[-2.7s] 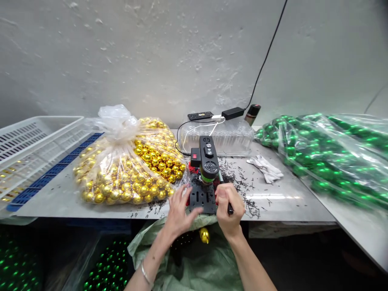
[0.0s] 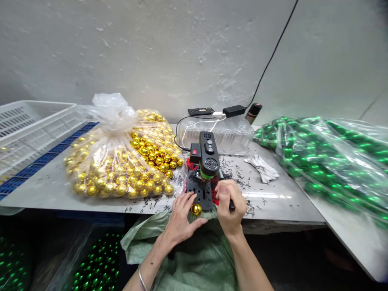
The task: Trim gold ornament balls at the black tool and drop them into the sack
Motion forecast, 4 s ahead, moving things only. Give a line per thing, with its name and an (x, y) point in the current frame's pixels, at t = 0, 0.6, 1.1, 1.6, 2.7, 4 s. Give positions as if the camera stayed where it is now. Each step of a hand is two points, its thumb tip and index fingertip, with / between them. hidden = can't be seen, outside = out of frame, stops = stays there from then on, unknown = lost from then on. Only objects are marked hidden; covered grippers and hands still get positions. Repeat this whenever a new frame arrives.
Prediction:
gold ornament ball: hidden (180, 167) (195, 184) (201, 186) (201, 190) (180, 213)
left hand: (202, 213)/(198, 193) (185, 173)/(182, 165) (195, 187)/(194, 181) (200, 192)/(198, 184) (201, 195)/(200, 186) (183, 171)/(185, 164)
right hand: (223, 186)/(218, 199) (220, 191)/(216, 202) (220, 191)/(216, 203) (218, 194)/(215, 204) (222, 190)/(218, 202) (220, 194)/(215, 204)

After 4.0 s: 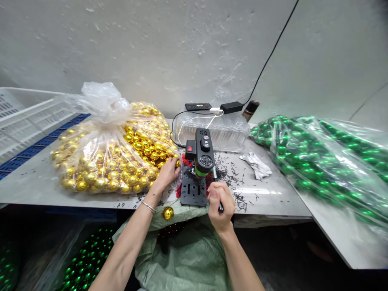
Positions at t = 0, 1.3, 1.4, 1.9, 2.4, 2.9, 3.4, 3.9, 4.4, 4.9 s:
gold ornament ball: (178, 163) (193, 180) (193, 180) (192, 182) (192, 184) (195, 183) (195, 184) (195, 183) (194, 185) (185, 239)
left hand: (178, 167)/(180, 160) (194, 186)/(192, 178) (194, 186)/(192, 179) (193, 188)/(192, 179) (193, 189)/(192, 180) (196, 189)/(194, 179) (197, 189)/(196, 180) (198, 190)/(196, 181) (197, 189)/(196, 181) (172, 168)/(174, 166)
right hand: (214, 191)/(208, 201) (213, 191)/(209, 202) (212, 191)/(209, 202) (212, 191)/(209, 201) (217, 186)/(211, 197) (217, 185)/(211, 197) (214, 190)/(209, 199) (211, 200)/(205, 206) (215, 192)/(209, 202) (215, 187)/(210, 199)

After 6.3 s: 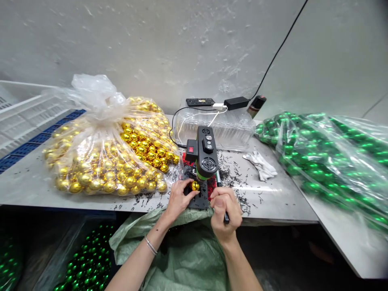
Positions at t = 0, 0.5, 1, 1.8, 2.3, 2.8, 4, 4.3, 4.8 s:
black drill press lever: (226, 216) (216, 212) (228, 214) (225, 214) (233, 211) (221, 216) (228, 210) (225, 212) (225, 213)
gold ornament ball: hidden hidden hidden (175, 165) (193, 185) (196, 187) (190, 216) hidden hidden
left hand: (195, 190)/(193, 181) (196, 191)/(194, 183) (194, 194)/(193, 185) (179, 171)/(177, 163) (194, 188)/(193, 180) (196, 190)/(195, 182) (189, 198)/(185, 180) (181, 160)/(177, 164) (181, 165)/(177, 166)
right hand: (217, 198)/(212, 209) (213, 207)/(206, 211) (220, 196)/(214, 209) (218, 197)/(212, 210) (223, 189)/(217, 204) (215, 200)/(210, 211) (220, 190)/(213, 203) (218, 194)/(210, 206) (218, 195)/(210, 206)

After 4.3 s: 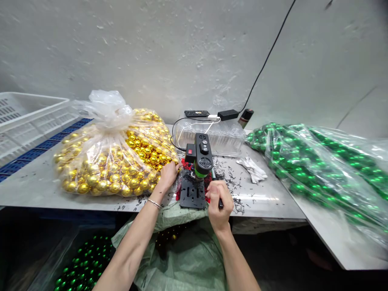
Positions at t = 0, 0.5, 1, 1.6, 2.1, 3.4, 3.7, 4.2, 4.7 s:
gold ornament ball: (178, 167) (179, 173) (189, 183) (195, 190) (194, 189) (194, 220) hidden hidden hidden
gold ornament ball: hidden hidden hidden hidden hidden hidden hidden (178, 173) (182, 182)
left hand: (181, 163)/(177, 168) (181, 168)/(177, 169) (191, 184)/(191, 178) (196, 193)/(195, 185) (196, 192)/(194, 184) (192, 208)/(189, 193) (164, 164)/(166, 160) (181, 173)/(181, 169) (186, 182)/(185, 175)

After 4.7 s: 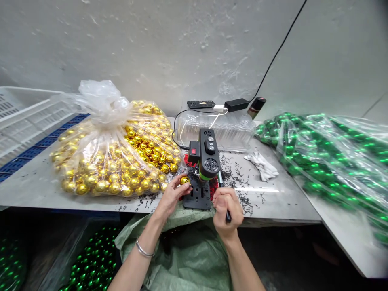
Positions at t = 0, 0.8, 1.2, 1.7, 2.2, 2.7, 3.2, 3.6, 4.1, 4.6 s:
black drill press lever: (227, 214) (228, 214) (222, 215) (215, 212) (231, 211) (229, 212) (236, 208) (230, 214) (218, 213) (219, 214)
gold ornament ball: (185, 182) (198, 188) (199, 187) (199, 188) (196, 210) hidden hidden hidden hidden hidden
gold ornament ball: hidden hidden hidden hidden hidden (178, 166) (196, 186) stops
left hand: (189, 182)/(188, 174) (199, 191)/(198, 183) (199, 190)/(199, 183) (200, 191)/(199, 183) (192, 207)/(192, 191) (179, 170)/(184, 164) (198, 189)/(196, 181) (200, 191)/(198, 182) stops
right hand: (220, 197)/(215, 210) (221, 196)/(214, 207) (216, 202)/(211, 211) (211, 207)/(206, 211) (223, 192)/(218, 206) (221, 196)/(215, 208) (226, 187)/(220, 201) (221, 196)/(216, 207) (216, 207)/(209, 211) (216, 204)/(210, 210)

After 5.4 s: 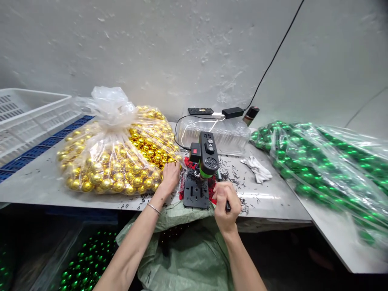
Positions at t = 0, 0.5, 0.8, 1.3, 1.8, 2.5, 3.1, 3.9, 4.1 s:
black drill press lever: (227, 205) (227, 205) (227, 206) (226, 206) (226, 207) (218, 207) (233, 200) (228, 205) (228, 205)
gold ornament ball: hidden (184, 182) (188, 186) (195, 188) (197, 188) (198, 188) (198, 195) hidden hidden
gold ornament ball: hidden hidden hidden hidden hidden hidden hidden (173, 163) (180, 178)
left hand: (178, 168)/(181, 167) (188, 186)/(187, 177) (193, 188)/(190, 182) (198, 192)/(195, 184) (199, 191)/(198, 185) (200, 192)/(198, 184) (197, 202)/(200, 191) (177, 167)/(176, 160) (181, 176)/(183, 170)
right hand: (221, 189)/(216, 200) (220, 190)/(215, 201) (219, 190)/(215, 201) (218, 191)/(214, 202) (218, 192)/(215, 202) (215, 202)/(209, 206) (222, 186)/(218, 198) stops

